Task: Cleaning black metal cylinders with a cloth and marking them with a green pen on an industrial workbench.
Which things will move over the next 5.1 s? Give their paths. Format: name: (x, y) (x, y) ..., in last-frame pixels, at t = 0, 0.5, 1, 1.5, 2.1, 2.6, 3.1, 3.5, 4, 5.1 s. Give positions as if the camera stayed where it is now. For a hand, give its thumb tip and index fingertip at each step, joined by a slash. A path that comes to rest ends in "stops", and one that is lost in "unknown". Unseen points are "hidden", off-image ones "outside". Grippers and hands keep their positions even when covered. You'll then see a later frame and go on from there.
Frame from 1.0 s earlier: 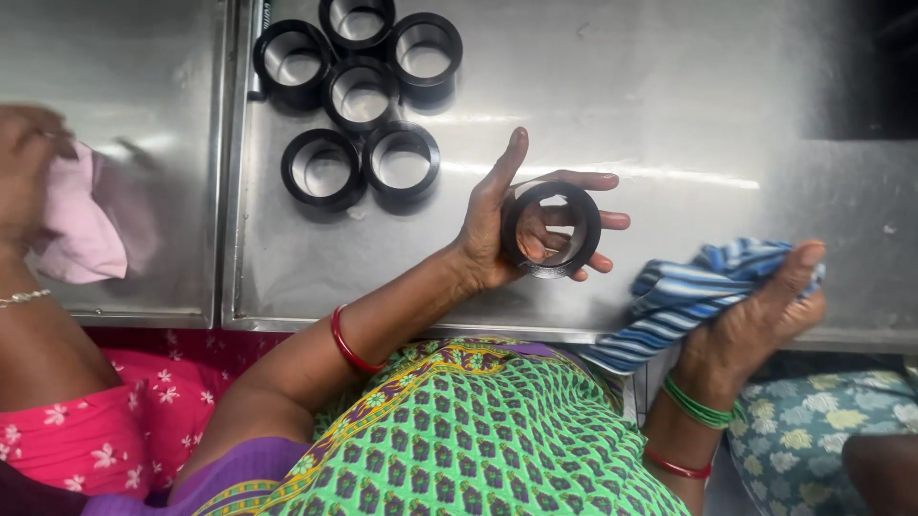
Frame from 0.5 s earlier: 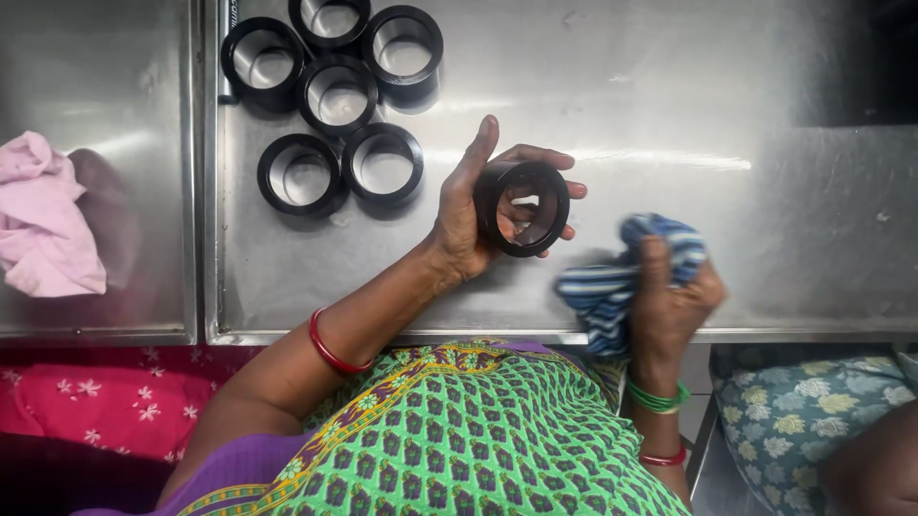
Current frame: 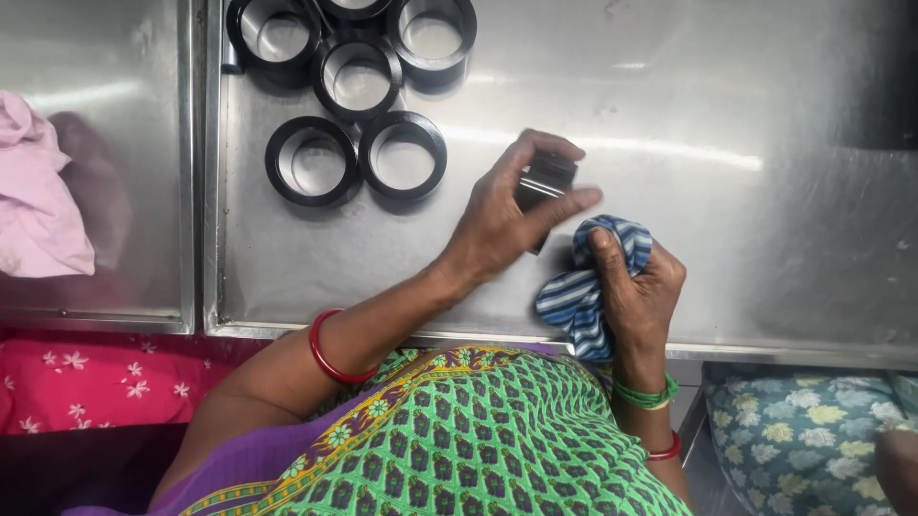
black metal cylinder: (542, 193) (537, 169) (484, 91) stops
blue striped cloth: (591, 284) (589, 285) (573, 275) (353, 115) (279, 101) (395, 259) (420, 55) (437, 51) (447, 57) (369, 103)
black metal cylinder: (353, 4) (353, 4) (353, 4) (353, 4) (353, 4) (353, 4) (353, 4) (353, 4) (353, 4) (334, 68)
left hand: (591, 202)/(574, 162) (552, 208)/(564, 162) (436, 64)/(438, 55) (169, 37)/(154, 33) (151, 27)/(133, 20) (213, 35)/(201, 30) (257, 20)/(250, 26) (290, 44)/(282, 53) (287, 38)/(280, 54) (378, 121)/outside
right hand: (597, 233)/(590, 237) (600, 231)/(594, 233) (587, 225)/(587, 213) (351, 167)/(365, 133) (279, 32)/outside (404, 225)/(420, 232) outside outside outside (349, 38)/outside

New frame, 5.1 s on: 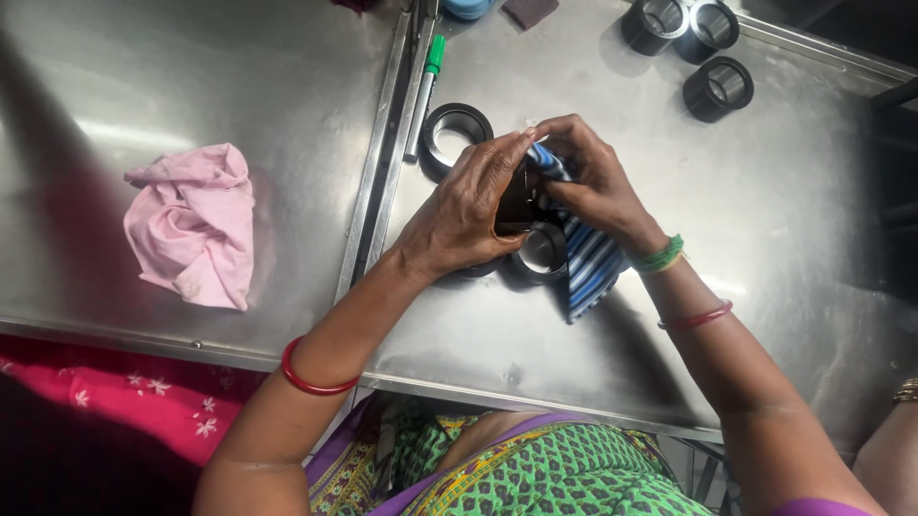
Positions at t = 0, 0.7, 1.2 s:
blue striped cloth: (585, 244) (717, 205) (757, 208)
black metal cylinder: (516, 198) (517, 168) (522, 157)
left hand: (529, 240)/(531, 136) (531, 212)/(509, 188) (456, 120)/(457, 131)
right hand: (544, 184)/(530, 142) (749, 165)/(771, 137) (529, 282)/(544, 256)

